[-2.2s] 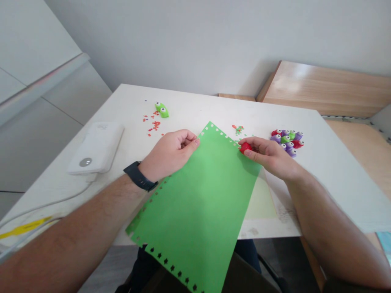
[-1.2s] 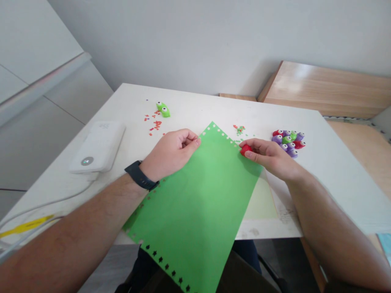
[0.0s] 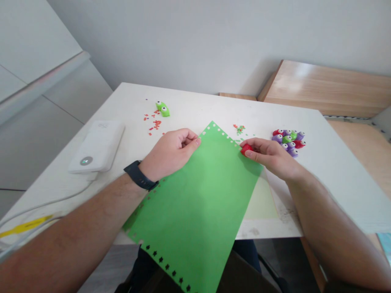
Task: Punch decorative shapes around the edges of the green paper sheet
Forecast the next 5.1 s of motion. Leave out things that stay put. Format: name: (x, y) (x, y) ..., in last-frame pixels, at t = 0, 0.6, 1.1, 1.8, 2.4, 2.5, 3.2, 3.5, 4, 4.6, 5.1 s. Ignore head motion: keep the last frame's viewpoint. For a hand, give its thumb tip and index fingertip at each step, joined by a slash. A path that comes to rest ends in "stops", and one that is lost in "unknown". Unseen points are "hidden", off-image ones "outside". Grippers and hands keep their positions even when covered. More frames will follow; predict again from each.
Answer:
right hand: (245, 152)/(240, 150) (245, 154)/(240, 150) (243, 156)/(240, 151) (243, 156)/(240, 153) (242, 155)/(240, 152) (241, 156)/(239, 152) (240, 156)/(238, 153) (241, 156)/(238, 150) (246, 148)/(240, 146) (247, 144)/(241, 144) (246, 147)/(240, 147)

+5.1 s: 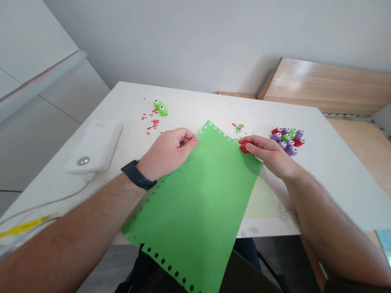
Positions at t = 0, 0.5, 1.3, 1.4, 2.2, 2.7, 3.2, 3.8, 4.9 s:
right hand: (245, 146)/(239, 145) (243, 148)/(237, 146) (242, 149)/(237, 147) (242, 147)/(237, 146) (246, 142)/(241, 142) (247, 140)/(243, 139) (245, 143)/(242, 141) (245, 147)/(240, 144) (241, 150)/(241, 149)

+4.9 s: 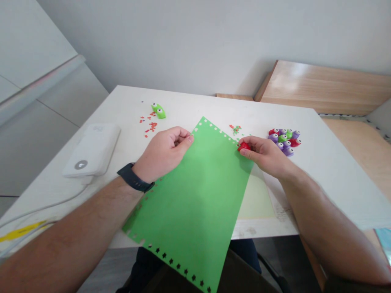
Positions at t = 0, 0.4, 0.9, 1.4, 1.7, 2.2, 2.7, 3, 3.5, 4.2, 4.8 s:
left hand: (197, 138)/(194, 142) (197, 139)/(194, 143) (198, 139)/(194, 144) (197, 140)/(193, 145) (196, 140)/(193, 144) (197, 141)/(193, 145) (197, 141)/(194, 145) (196, 142)/(194, 145) (197, 141)/(194, 145) (197, 142)/(194, 146) (201, 145)/(192, 150)
right hand: (239, 151)/(238, 150) (238, 152)/(238, 149) (239, 150)/(239, 146) (242, 148)/(238, 143) stops

